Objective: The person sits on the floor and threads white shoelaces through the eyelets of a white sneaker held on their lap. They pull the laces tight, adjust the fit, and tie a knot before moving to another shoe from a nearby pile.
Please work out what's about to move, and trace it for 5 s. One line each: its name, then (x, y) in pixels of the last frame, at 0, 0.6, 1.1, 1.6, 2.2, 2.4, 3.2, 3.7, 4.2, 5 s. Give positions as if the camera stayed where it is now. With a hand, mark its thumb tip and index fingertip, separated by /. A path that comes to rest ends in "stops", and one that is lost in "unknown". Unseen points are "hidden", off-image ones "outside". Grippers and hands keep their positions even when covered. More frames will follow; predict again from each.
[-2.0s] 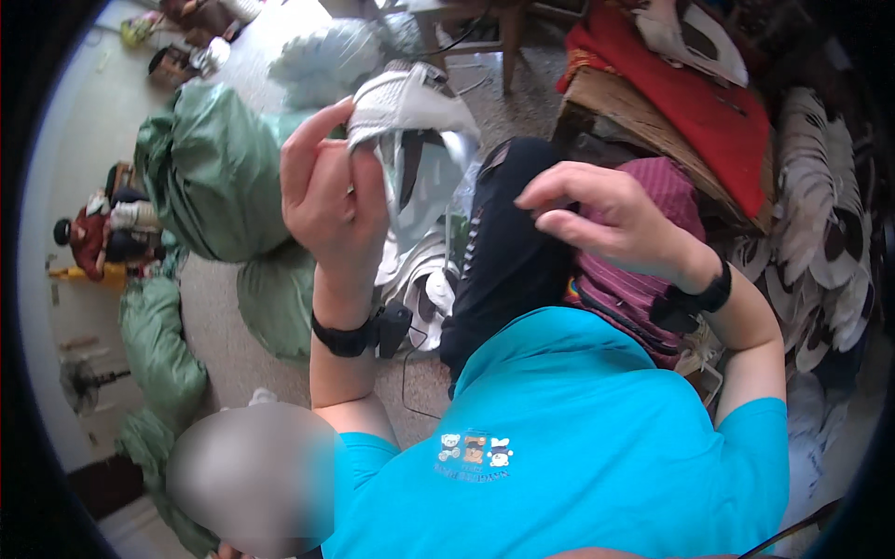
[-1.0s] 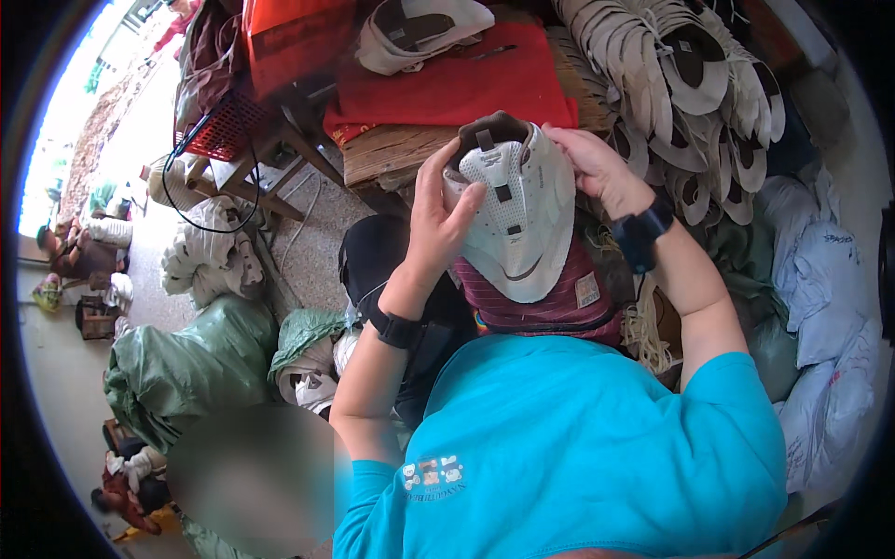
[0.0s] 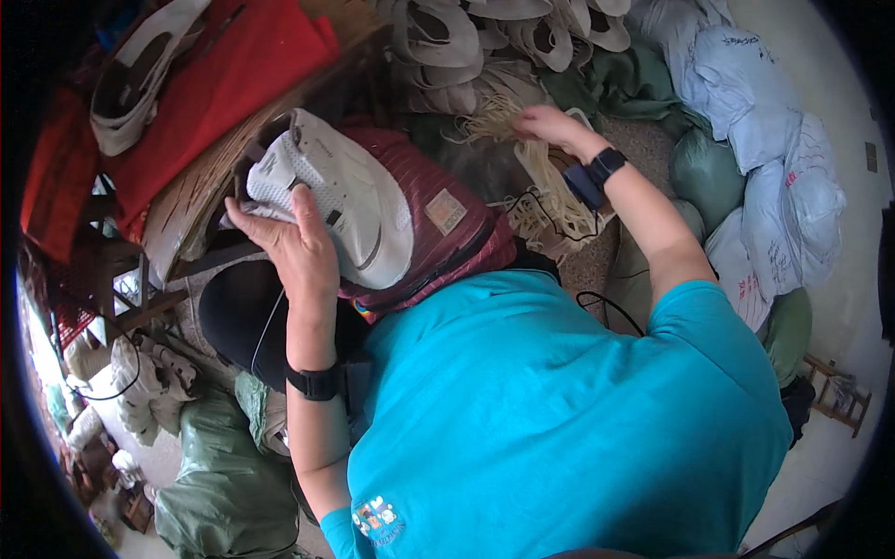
white shoelace: hidden hidden hidden hidden hidden hidden (519, 145) (379, 163) (350, 228) (344, 206)
left hand: (301, 188)/(229, 200) (291, 193)/(225, 205) (304, 201)/(224, 203) (302, 207)/(232, 198) (303, 208)/(231, 198) (302, 209)/(232, 197) (309, 222)/(249, 180) (320, 289)/(326, 286) (345, 237)/(352, 234) (326, 234)/(333, 214)
right hand: (511, 123)/(509, 129) (519, 154)/(528, 155) (531, 145)/(534, 149) (539, 141)/(544, 147) (538, 138)/(540, 144) (539, 140)/(538, 143) (480, 100)/(471, 102) (471, 43)/(474, 38) (354, 224)/(344, 218) (357, 198)/(358, 191)

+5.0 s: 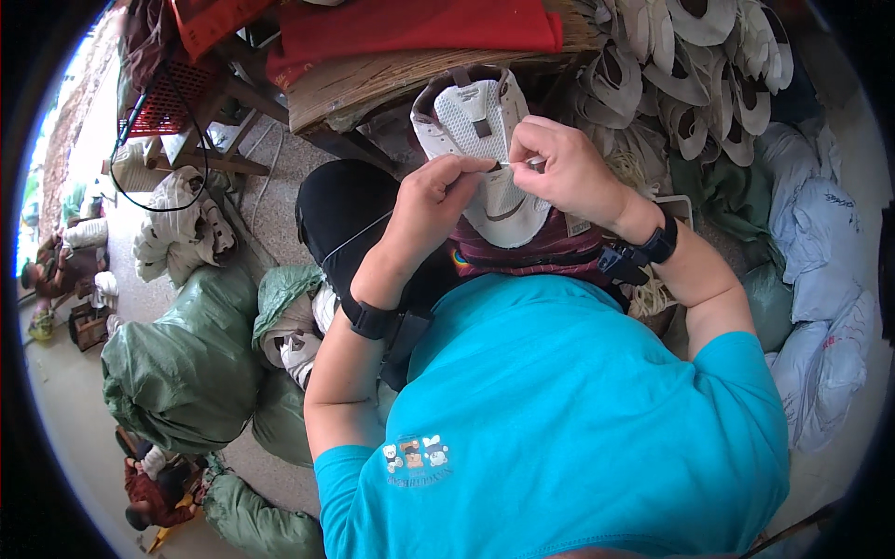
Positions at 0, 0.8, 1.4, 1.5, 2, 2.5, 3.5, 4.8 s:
white shoelace: (506, 165) (512, 165) (513, 169) (511, 169) (424, 203) (483, 169) (477, 172) (485, 165)
left hand: (476, 178)/(492, 166) (485, 186)/(481, 167) (478, 181)/(477, 163) (465, 179)/(468, 165) (207, 333)/(209, 326) (398, 158)/(417, 161) (466, 184)/(455, 201) (463, 186)/(462, 165)
right hand: (520, 165)/(524, 160) (518, 169)/(523, 161) (511, 181)/(501, 160) (508, 180)/(499, 159) (589, 185)/(588, 173) (680, 160)/(674, 149) (535, 139)/(526, 157) (519, 159)/(496, 127)

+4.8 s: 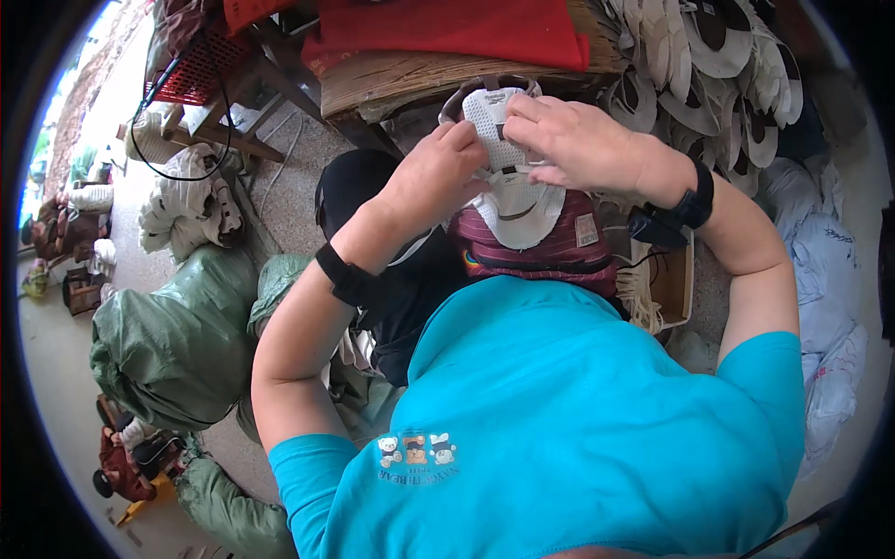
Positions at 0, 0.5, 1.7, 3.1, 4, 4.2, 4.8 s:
white shoelace: (503, 170) (517, 169) (552, 123) (554, 46) (459, 112) (469, 79) (480, 133)
left hand: (480, 189)/(481, 168) (503, 155)/(492, 151) (549, 117)/(543, 114) (508, 80)/(569, 117) (392, 10)/(440, 22) outside (229, 117)/(238, 108)
right hand: (536, 168)/(519, 134) (564, 161)/(537, 136) (563, 83)/(562, 94) unknown

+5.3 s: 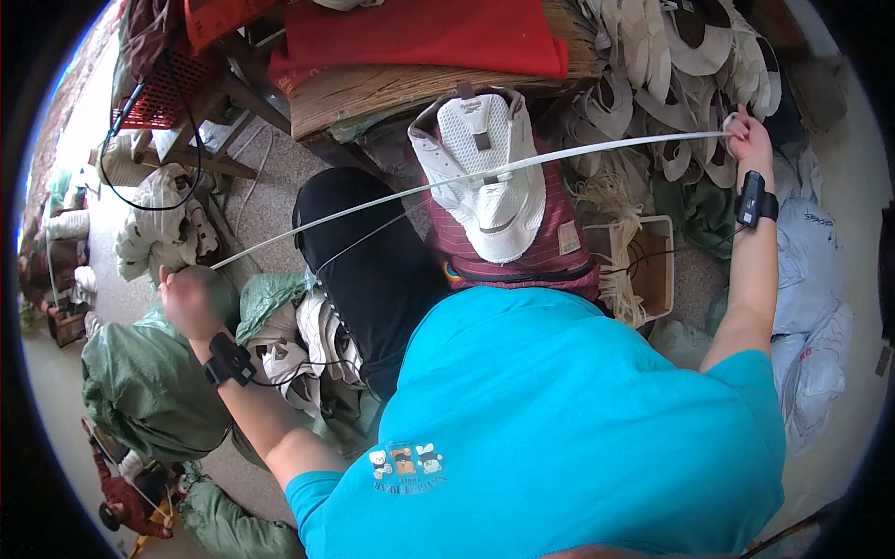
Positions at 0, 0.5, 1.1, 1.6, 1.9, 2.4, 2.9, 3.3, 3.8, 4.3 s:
white shoelace: (482, 173) (482, 173) (479, 181) (487, 178) (475, 188) (481, 179) (493, 176) (502, 175) (463, 177) (497, 154)
left hand: (162, 276)/(163, 264) (413, 159)/(433, 170) (462, 180)/(470, 200) (453, 177)/(447, 151) (444, 185)/(444, 157) (455, 165)/(443, 170) (502, 124)/(498, 123) (501, 137)/(503, 132) (377, 58)/(384, 40) (427, 185)/(418, 165)
right hand: (738, 113)/(735, 101) (573, 125)/(563, 108) (544, 160)/(544, 154) (533, 155)/(542, 153) (519, 161)/(527, 155) (529, 161)/(515, 136) (534, 165)/(532, 139) (531, 157)/(535, 139) (488, 149)/(481, 156) (698, 2)/(687, 8)

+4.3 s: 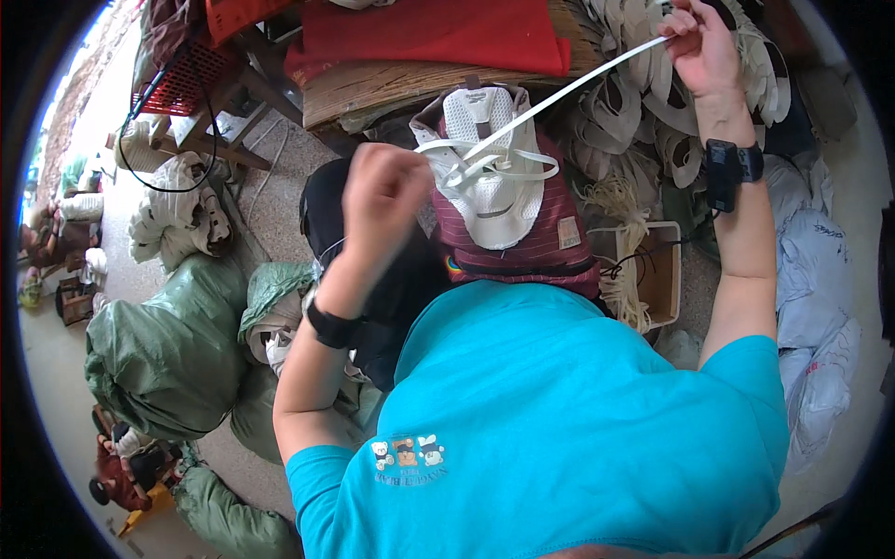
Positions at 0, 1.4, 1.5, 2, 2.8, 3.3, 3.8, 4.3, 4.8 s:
white shoelace: (496, 147) (505, 143) (504, 143) (498, 152) (487, 154) (465, 149) (469, 158) (478, 160) (487, 161)
left hand: (429, 176)/(420, 156) (460, 167)/(450, 175) (471, 159)/(448, 174) (446, 152)/(432, 139) (382, 134)/(375, 129) (331, 156)/(327, 144) (298, 164)/(315, 192) (205, 246)/(205, 235) (242, 201)/(232, 180)
right hand: outside/(685, 4) outside outside (566, 102)/(565, 80) (551, 171)/(559, 156) (511, 133)/(514, 127) (509, 147)/(513, 132) (591, 119)/(592, 116) (726, 118)/(723, 112)

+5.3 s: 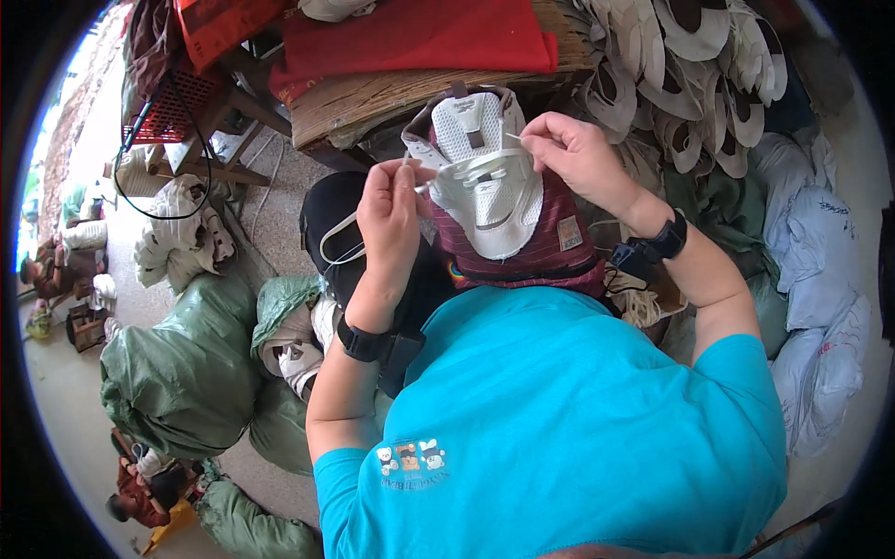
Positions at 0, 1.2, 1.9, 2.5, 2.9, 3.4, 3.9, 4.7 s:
left hand: (406, 166)/(419, 166) (438, 161)/(436, 142) (444, 139)/(441, 156) (446, 139)/(442, 135) (461, 150)/(455, 141) (464, 152)/(454, 141) (464, 151)/(453, 142) (452, 154)/(453, 147)
right hand: (529, 141)/(523, 141) (522, 139)/(503, 122) (488, 132)/(498, 132) (499, 124)/(489, 112) (498, 124)/(494, 117) (489, 127)/(488, 117) (483, 123)/(481, 113) (380, 71)/(371, 66)

